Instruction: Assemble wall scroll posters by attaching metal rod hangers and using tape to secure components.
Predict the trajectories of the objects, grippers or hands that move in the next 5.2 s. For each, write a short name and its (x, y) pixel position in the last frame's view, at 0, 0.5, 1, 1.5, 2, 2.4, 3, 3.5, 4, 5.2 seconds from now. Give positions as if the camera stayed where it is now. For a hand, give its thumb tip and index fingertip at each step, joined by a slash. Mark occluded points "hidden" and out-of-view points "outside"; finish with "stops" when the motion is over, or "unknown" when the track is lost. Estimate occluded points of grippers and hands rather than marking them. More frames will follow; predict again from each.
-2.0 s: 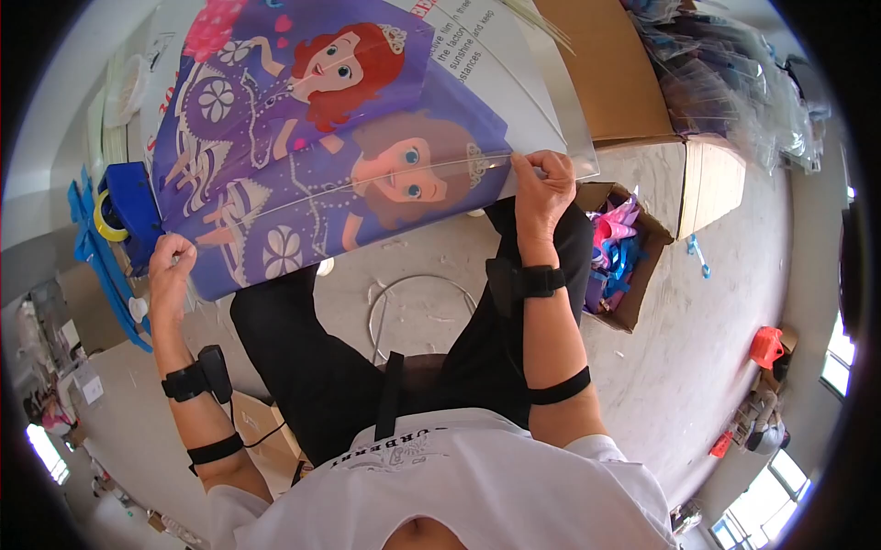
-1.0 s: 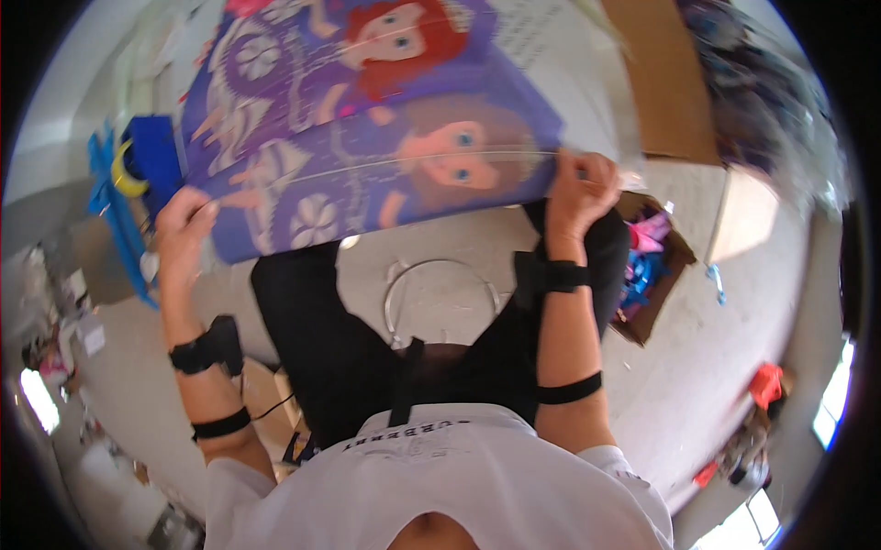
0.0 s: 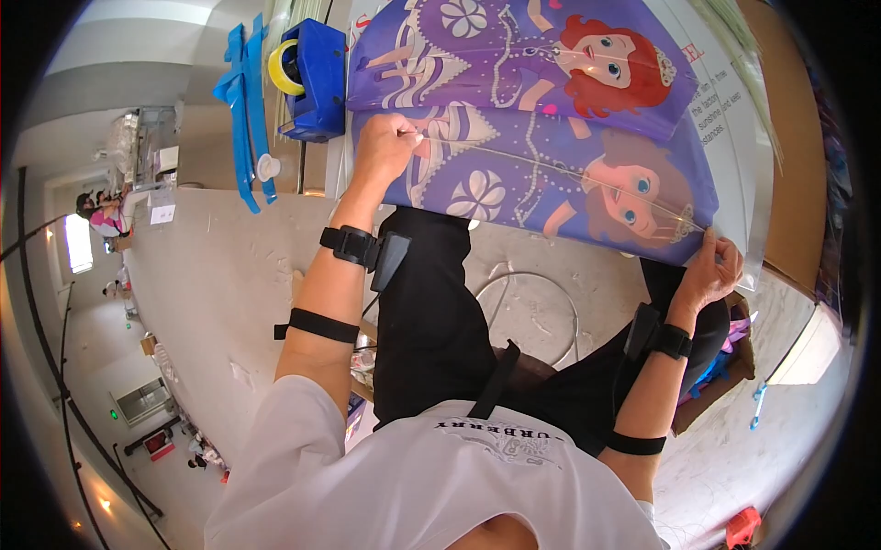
purple princess-print plastic sheet: (540, 176) (537, 176) (542, 174) (548, 174) (565, 181) (583, 182) (639, 201) (647, 207) (651, 203) (650, 222)
thin pale rod: (546, 164) (544, 163) (556, 166) (570, 172) (576, 174) (593, 178) (654, 207) (661, 206) (658, 207) (664, 210)
left hand: (419, 135)/(412, 137) (420, 135)/(410, 138) (445, 144)/(437, 118) (558, 228)/(549, 162) (649, 271)/(675, 212) (685, 240)/(711, 203) (695, 225)/(700, 219) (692, 205)/(690, 197) (695, 227)/(693, 219) (705, 230)/(708, 227)
right hand: (709, 232)/(710, 245) (708, 232)/(709, 245) (708, 234)/(711, 246) (699, 229)/(703, 242) (697, 230)/(700, 243) (698, 239)/(702, 246) (696, 236)/(695, 241) (690, 235)/(692, 242) (695, 237)/(698, 232) (703, 240)/(704, 237)

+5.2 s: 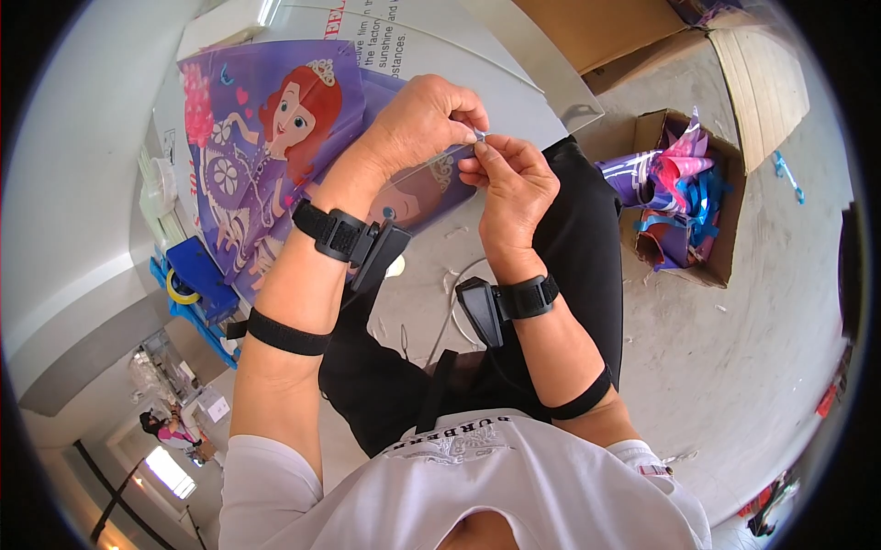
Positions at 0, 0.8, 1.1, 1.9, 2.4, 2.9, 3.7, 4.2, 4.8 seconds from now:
purple princess-print plastic sheet: (406, 197) (402, 179) (401, 186) (336, 229) (323, 234) (315, 181) (317, 191) (292, 186) (300, 169)
thin pale rod: (410, 172) (411, 168) (411, 170) (341, 214) (320, 224) hidden hidden hidden hidden
left hand: (472, 136)/(479, 126) (466, 133)/(464, 129) (441, 121)/(436, 115) (422, 224)/(408, 201) (372, 228)/(372, 216) (296, 138)/(304, 132) (316, 150)/(301, 114) (251, 133)/(261, 119) (252, 104)/(261, 93)
right hand: (484, 143)/(484, 139) (477, 140)/(476, 144) (470, 130)/(478, 141) (415, 188)/(417, 212) (487, 140)/(456, 116) (424, 94)/(427, 90) (422, 127)/(407, 66) (376, 174)/(376, 166) (373, 171)/(369, 160)

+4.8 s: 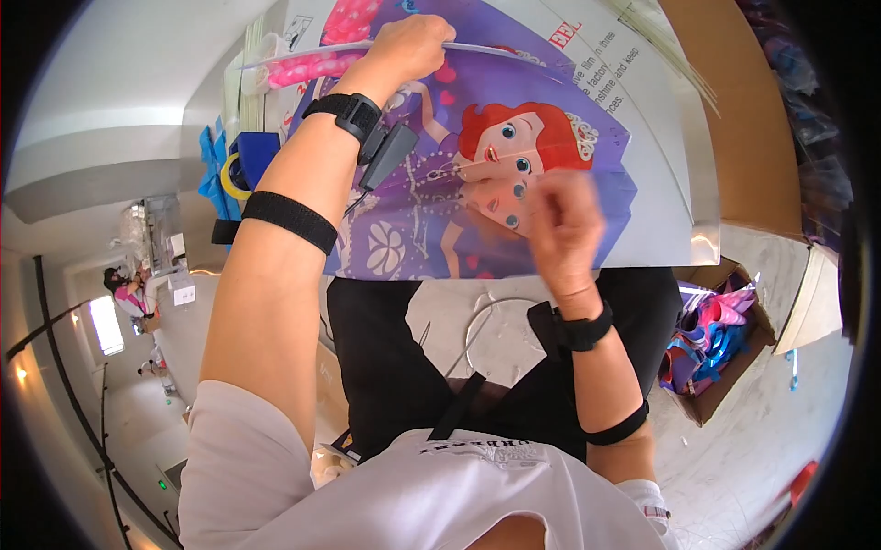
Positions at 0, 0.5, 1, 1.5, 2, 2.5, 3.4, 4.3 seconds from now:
purple princess-print plastic sheet: (440, 137) (452, 118) (476, 91) (502, 109) (416, 135) (432, 129) (435, 135) (454, 96)
piece of clear tape: hidden hidden hidden hidden hidden (261, 219) (290, 266) (609, 111)
left hand: (433, 46)/(444, 42) (422, 44)/(438, 42) (612, 98)/(604, 105) (596, 111)/(596, 106) (471, 126)/(467, 112) (254, 216)/(251, 218) (268, 241)/(265, 243) (607, 106)/(604, 104)
right hand: (536, 196)/(542, 185) (628, 120)/(617, 110) (621, 117)/(607, 112) (612, 108)/(603, 113) (613, 111)/(612, 113) (631, 113)/(629, 109) (633, 111)/(630, 108) (602, 120)/(599, 118)

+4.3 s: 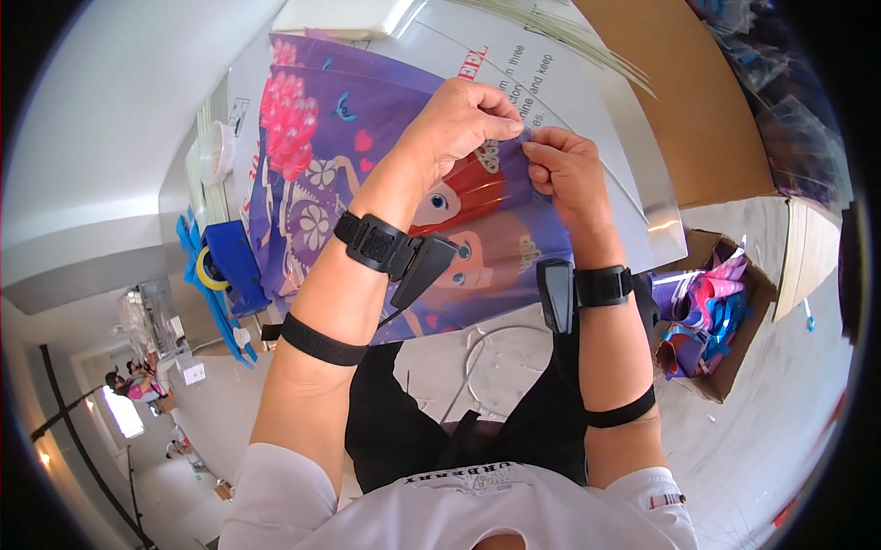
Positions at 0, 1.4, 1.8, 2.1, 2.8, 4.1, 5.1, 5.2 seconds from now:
purple princess-print plastic sheet: (372, 165) (399, 165) (394, 167) (396, 168) (402, 179) (399, 174) (372, 184) (372, 181)
left hand: (522, 130)/(519, 128) (495, 130)/(494, 123) (506, 138)/(500, 129) (510, 142)/(500, 135) (517, 133)/(531, 123) (508, 133)/(515, 122) (374, 122)/(378, 111) (369, 113)/(373, 104)
right hand: (526, 143)/(523, 141) (512, 143)/(517, 145) (509, 145)/(514, 148) (509, 146)/(515, 151) (530, 142)/(535, 133) (515, 132)/(515, 141) (495, 149)/(502, 161) (492, 153)/(500, 163)

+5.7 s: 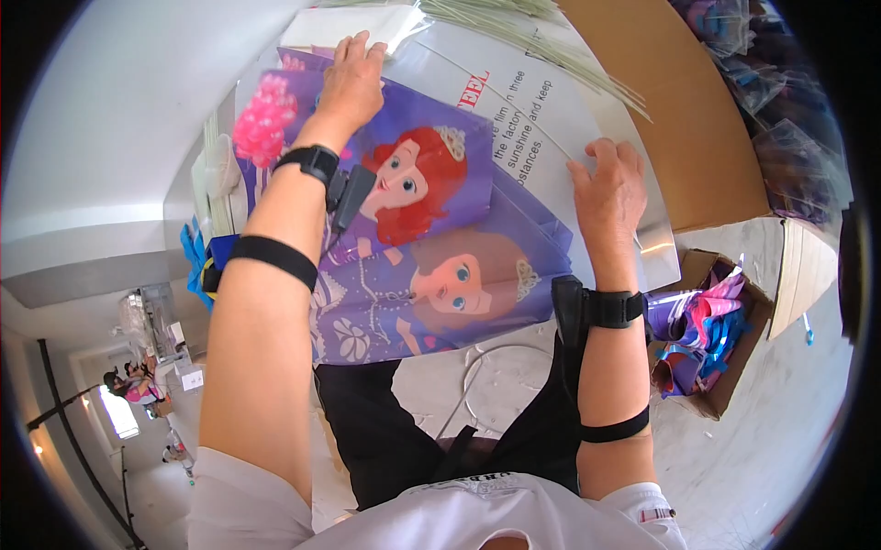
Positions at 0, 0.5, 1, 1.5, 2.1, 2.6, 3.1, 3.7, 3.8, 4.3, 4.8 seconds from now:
purple princess-print plastic sheet: (372, 172) (360, 186) (354, 162) stops
thin pale rod: hidden (513, 46) (520, 46) (580, 168) (386, 292) (386, 305) (385, 305) (401, 304) stops
left hand: (373, 72)/(381, 60) (411, 246)/(387, 201) unknown
right hand: (574, 164)/(588, 151) (595, 98)/(601, 89) (595, 97)/(602, 99) (676, 231)/(672, 228) (561, 265)/(555, 264) (558, 263)/(549, 263) (448, 316)/(441, 276) (460, 309)/(482, 250) (464, 308)/(490, 250) (480, 331)/(500, 276) (518, 296)/(555, 249)

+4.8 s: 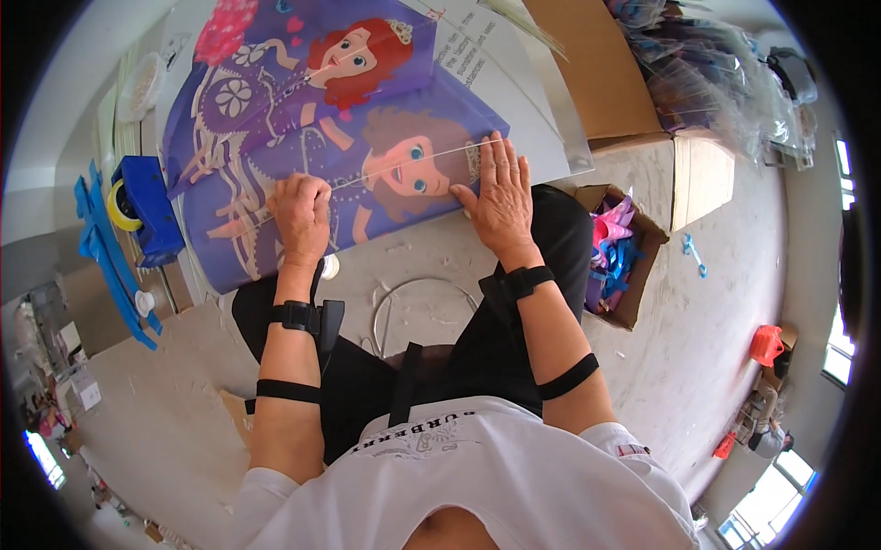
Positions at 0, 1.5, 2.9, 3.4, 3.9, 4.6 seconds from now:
thin pale rod: (351, 181) (342, 183) (291, 204) stops
thin pale rod: hidden hidden (204, 252) (228, 319) (234, 359) (223, 327)
left hand: (326, 191)/(324, 190) (336, 187)/(335, 186) (214, 266)/(211, 272) (238, 333)/(239, 339) (274, 407)/(275, 413) (168, 247)/(130, 247)
right hand: (453, 188)/(487, 144) (484, 194)/(464, 159) (481, 175)/(466, 143) (242, 308)/(246, 304) (239, 372)/(250, 372) (244, 366)/(251, 373)

